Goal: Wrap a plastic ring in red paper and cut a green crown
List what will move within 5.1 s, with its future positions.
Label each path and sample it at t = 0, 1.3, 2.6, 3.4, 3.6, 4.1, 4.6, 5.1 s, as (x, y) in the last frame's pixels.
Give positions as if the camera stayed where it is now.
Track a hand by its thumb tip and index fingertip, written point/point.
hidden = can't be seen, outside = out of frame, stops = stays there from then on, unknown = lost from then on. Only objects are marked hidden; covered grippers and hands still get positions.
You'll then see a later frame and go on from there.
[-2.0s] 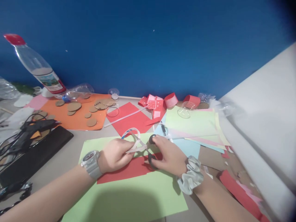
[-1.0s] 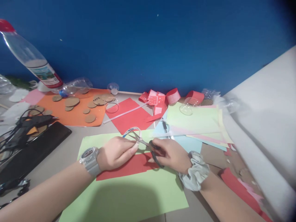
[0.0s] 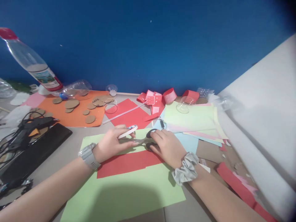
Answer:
black-handled scissors: (145, 141) (148, 138) (149, 138) (149, 138) (149, 138) (149, 138) (150, 138) (150, 131)
white tape roll: (128, 131) (117, 121) hidden hidden hidden (106, 113) (108, 111) (124, 120)
left hand: (136, 143)/(134, 138) (123, 121)/(123, 123) unknown
right hand: (151, 144)/(150, 139) (160, 140)/(155, 134) (123, 93)/(125, 91) (124, 101)/(124, 98) (127, 97)/(128, 93) (159, 133)/(150, 132) (157, 134)/(151, 133) (154, 138)/(152, 129)

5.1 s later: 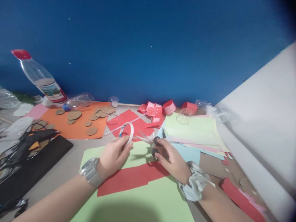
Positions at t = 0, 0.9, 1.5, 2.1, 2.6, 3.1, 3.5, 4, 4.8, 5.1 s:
black-handled scissors: (151, 143) (147, 149) (149, 154) (160, 157) (152, 152) (148, 155) (148, 152) (148, 153) stops
white tape roll: (127, 133) (132, 136) (130, 138) (123, 135) (130, 139) (130, 139) (131, 141) stops
left hand: (131, 144)/(132, 146) (131, 149)/(134, 144) (132, 148)/(132, 153) (130, 147)/(130, 150) (137, 158)/(133, 162) (133, 156)/(137, 154) (135, 153)/(139, 152) (134, 154)/(136, 158) (134, 152)/(134, 158) (133, 151)/(134, 156)
right hand: (156, 151)/(154, 142) (152, 157)/(150, 148) (153, 162)/(151, 153) (155, 163)/(156, 149) (154, 160)/(153, 148) (150, 162)/(153, 156) (152, 160)/(155, 157) (153, 161)/(154, 157) (153, 161)/(159, 160) (151, 162)/(161, 161)

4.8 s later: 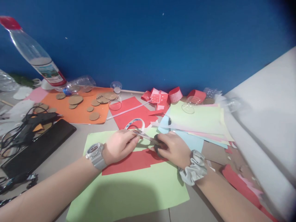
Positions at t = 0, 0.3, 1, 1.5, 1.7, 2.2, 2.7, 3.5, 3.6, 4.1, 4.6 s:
black-handled scissors: (152, 140) (152, 140) (151, 140) (153, 143) (150, 143) (158, 127) stops
white tape roll: (135, 126) (135, 126) (135, 126) (122, 115) (125, 114) (126, 114) (130, 117) (121, 120) stops
short red paper strip: (156, 158) (156, 158) (156, 158) (156, 158) (156, 158) (156, 158) (156, 158) (156, 158) (156, 158) (160, 165) (177, 155)
small white piece of tape: hidden hidden hidden hidden hidden hidden (136, 121) (144, 143) (144, 143) (151, 152) (145, 153)
left hand: (138, 137)/(137, 142) (137, 136)/(137, 141) (138, 138)/(139, 142) (129, 123)/(128, 128) (128, 121)/(128, 126) (127, 118)/(126, 123) (129, 127)/(132, 128) (129, 126)/(127, 129) (129, 126)/(128, 124) (142, 163)/(144, 134) (142, 163)/(144, 134)
right hand: (155, 146)/(162, 146) (153, 147)/(164, 147) (155, 147)/(161, 146) (153, 149)/(159, 147) (155, 145)/(155, 141) (171, 131)/(164, 124) (140, 118)/(143, 126) (144, 143)/(150, 150) (146, 145)/(151, 152) (153, 151)/(158, 158) (148, 150)/(150, 158)

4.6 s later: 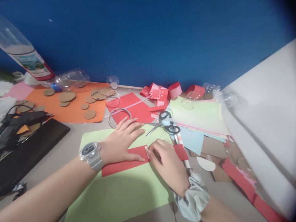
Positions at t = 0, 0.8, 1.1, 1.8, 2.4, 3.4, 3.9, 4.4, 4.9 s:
white tape roll: (120, 118) (120, 118) (120, 118) (120, 118) (120, 118) (120, 118) (120, 118) (131, 120) (138, 124)
short red paper strip: (180, 153) (181, 146) stops
left hand: (145, 163)/(145, 132) (144, 161)/(144, 132) (144, 161)/(146, 132) (143, 159)/(146, 149) (145, 160)/(145, 150) (146, 160)/(148, 139) (132, 127)/(123, 125) (132, 124)/(132, 131) (139, 139)/(145, 129)

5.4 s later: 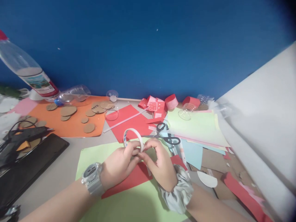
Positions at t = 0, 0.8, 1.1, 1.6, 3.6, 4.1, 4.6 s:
black-handled scissors: (163, 134) (163, 134) (163, 134) (163, 134) (171, 126) (167, 132) (163, 140)
white tape roll: (133, 140) (130, 140) (130, 140) (134, 140) (118, 129) (122, 130) (123, 131)
left hand: (137, 155)/(141, 148) (133, 152)/(137, 149) (133, 152)/(137, 148) (135, 150)/(135, 155) (127, 138)/(129, 138) (129, 141)/(129, 147) (130, 142)/(130, 145)
right hand: (143, 151)/(145, 149) (143, 150)/(145, 150) (143, 150)/(145, 151) (141, 151)/(144, 155) (180, 129)/(174, 122) unknown

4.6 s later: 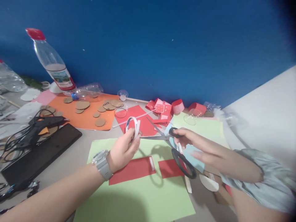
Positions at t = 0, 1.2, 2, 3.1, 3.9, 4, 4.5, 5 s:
black-handled scissors: (169, 139) (157, 142) (157, 139) (156, 138) (157, 139) stops
white tape roll: (132, 127) (138, 131) stops
left hand: (139, 137)/(139, 140) (144, 141)/(143, 147) (144, 142)/(148, 141) (145, 141)/(142, 157) (145, 140)/(141, 157) (145, 140)/(141, 157) (145, 141)/(138, 154) (146, 142)/(140, 152)
right hand: (186, 147)/(173, 132) (168, 150)/(163, 136) (167, 148)/(164, 132) (165, 144)/(164, 141) (166, 145)/(170, 147) (166, 145)/(169, 147) (168, 144)/(169, 146) (164, 148)/(163, 141)

